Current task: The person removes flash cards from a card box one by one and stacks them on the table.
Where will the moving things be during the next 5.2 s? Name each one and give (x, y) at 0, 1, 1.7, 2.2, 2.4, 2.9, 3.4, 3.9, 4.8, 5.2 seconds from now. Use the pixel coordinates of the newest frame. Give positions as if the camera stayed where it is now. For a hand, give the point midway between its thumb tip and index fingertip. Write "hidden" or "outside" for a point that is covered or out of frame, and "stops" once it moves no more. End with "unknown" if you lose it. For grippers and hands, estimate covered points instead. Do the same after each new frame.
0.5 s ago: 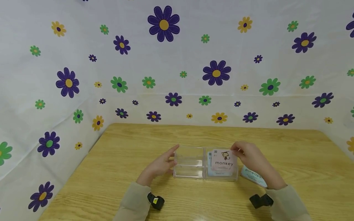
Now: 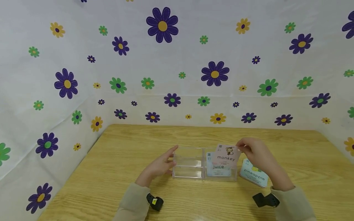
pink monkey flash card: (227, 157) (254, 161) (255, 167) (255, 169) (256, 169) (255, 170) (254, 170) (253, 174) stops
blue juice flash card: (218, 165) (218, 165) (218, 165) (218, 165) (218, 165) (218, 165) (218, 165) (218, 165) (218, 166) (224, 159)
right hand: (228, 146) (254, 150) (254, 157) (254, 159) (254, 160) (254, 162) (254, 162) (246, 152) (217, 154) (225, 149)

